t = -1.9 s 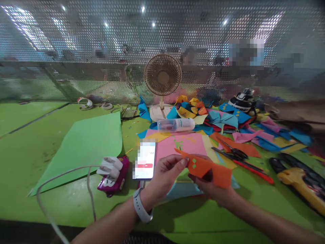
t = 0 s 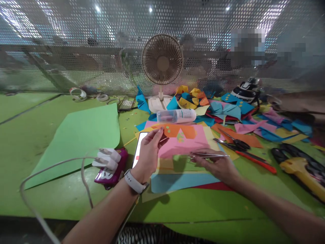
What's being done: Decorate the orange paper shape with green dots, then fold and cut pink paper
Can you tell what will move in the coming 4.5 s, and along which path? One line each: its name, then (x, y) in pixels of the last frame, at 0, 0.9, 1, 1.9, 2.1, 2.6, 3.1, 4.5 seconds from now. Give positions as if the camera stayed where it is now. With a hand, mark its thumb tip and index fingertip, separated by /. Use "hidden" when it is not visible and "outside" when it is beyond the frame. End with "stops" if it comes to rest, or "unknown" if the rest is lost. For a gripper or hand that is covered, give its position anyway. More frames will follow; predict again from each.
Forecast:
orange paper shape: (176, 131) (177, 133) (177, 133) (179, 135) (185, 140) (190, 143) stops
metal tweezers: (209, 155) (201, 157) (202, 157) (210, 158) (222, 154) (222, 155) (224, 155) (231, 150)
left hand: (163, 130)/(163, 131) (165, 131)/(165, 132) (165, 131)/(165, 132) (169, 134)/(169, 136) (176, 138)/(176, 140) (180, 141)/(180, 143) (181, 141)/(181, 144) (183, 142)/(183, 144)
right hand: (196, 159)/(191, 154) (191, 160)/(188, 159) (190, 160)/(188, 158) (200, 162)/(196, 157) (210, 157)/(206, 151) (208, 156)/(205, 149) (209, 157)/(207, 151) (216, 150)/(215, 147)

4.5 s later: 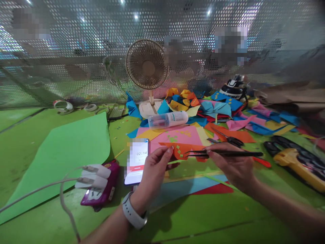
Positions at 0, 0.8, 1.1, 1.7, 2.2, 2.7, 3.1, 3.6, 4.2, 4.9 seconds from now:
orange paper shape: (184, 150) (187, 152) (187, 152) (186, 149) (186, 148) (186, 149) (185, 147) (194, 156) (191, 161) (185, 156)
metal tweezers: (223, 153) (220, 147) (220, 147) (221, 147) (222, 147) (224, 150) (228, 151) (213, 146) (211, 149) (214, 142)
left hand: (175, 149)/(176, 151) (175, 150)/(176, 153) (175, 150)/(176, 154) (177, 152)/(173, 152) (177, 153)/(172, 153) (177, 152)/(172, 154) (175, 151)/(171, 152) (183, 157)/(179, 157) (193, 167)/(190, 170) (177, 153)/(177, 151)
right hand: (209, 154)/(207, 151) (208, 147)/(208, 145) (209, 148)/(208, 146) (209, 146)/(210, 143) (209, 147)/(210, 145) (210, 150)/(210, 148) (214, 150)/(214, 151) (199, 154)/(196, 146) (198, 159)/(194, 149) (200, 149)/(198, 137)

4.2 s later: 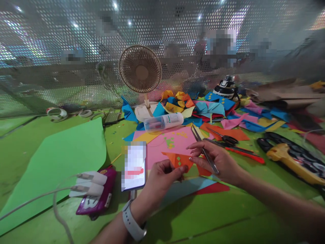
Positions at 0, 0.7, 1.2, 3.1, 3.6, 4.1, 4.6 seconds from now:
orange paper shape: (186, 162) (180, 158) (179, 155) (161, 150) (164, 154) stops
metal tweezers: (205, 149) (207, 142) (209, 147) (198, 169) stops
yellow hot glue gun: (284, 157) (284, 157) (284, 157) hidden hidden (289, 145) (207, 150)
left hand: (189, 168)/(186, 172) (172, 155)/(172, 154) (180, 162)/(178, 154) (165, 151)/(164, 149) (169, 154)/(167, 150) (170, 155)/(169, 152) (168, 153)/(167, 150)
right hand: (193, 160)/(189, 150) (195, 150)/(193, 138) (195, 154)/(192, 141) (223, 149)/(215, 145) unknown

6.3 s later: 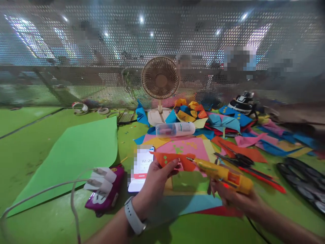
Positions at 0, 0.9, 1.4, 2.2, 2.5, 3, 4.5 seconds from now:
yellow hot glue gun: (228, 174) (222, 174) (222, 174) (222, 174) (222, 173) (222, 173) (305, 187)

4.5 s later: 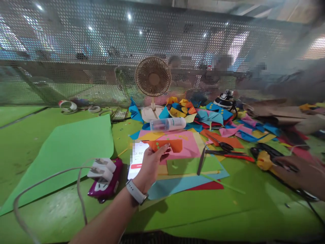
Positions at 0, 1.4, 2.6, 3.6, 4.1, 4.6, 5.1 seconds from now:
orange paper shape: (165, 145) (165, 145) (169, 150) (170, 144) (173, 151) (175, 150) (175, 148)
metal tweezers: (202, 159) (204, 147) (203, 153) (198, 152) (201, 158) (205, 159) (206, 159)
left hand: (169, 146)/(168, 144) (169, 145)/(168, 143) (171, 147)/(170, 146) (172, 145)/(173, 145) (179, 151)/(179, 154) (180, 154)/(179, 156) (181, 153)/(182, 152)
right hand: (266, 165)/(270, 159) (195, 148)/(195, 153) (189, 154)/(189, 156) (195, 154)/(194, 154) (196, 163)/(192, 159) (197, 164)/(193, 162) (198, 165)/(194, 163)

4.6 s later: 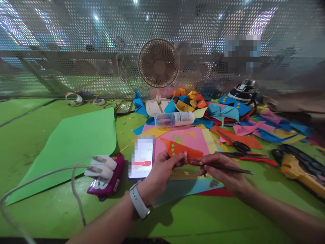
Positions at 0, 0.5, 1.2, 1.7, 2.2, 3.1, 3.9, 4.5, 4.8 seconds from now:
orange paper shape: (181, 150) (181, 148) (178, 146) (172, 141) (171, 138) (174, 145) stops
metal tweezers: (221, 167) (222, 167) (224, 172) (221, 171) (212, 158) (204, 165) (205, 164) (206, 168) (209, 170)
left hand: (187, 155)/(186, 157) (188, 154)/(189, 153) (181, 149)/(184, 150) (169, 139)/(170, 143) (169, 140)/(170, 140) (173, 143)/(174, 146) stops
right hand: (207, 168)/(202, 165) (207, 168)/(203, 166) (209, 173)/(204, 172) (221, 159)/(202, 172) (200, 158)/(197, 157) (195, 167)/(191, 164) (195, 166)/(191, 161) (195, 168)/(189, 163) (197, 169)/(191, 164)

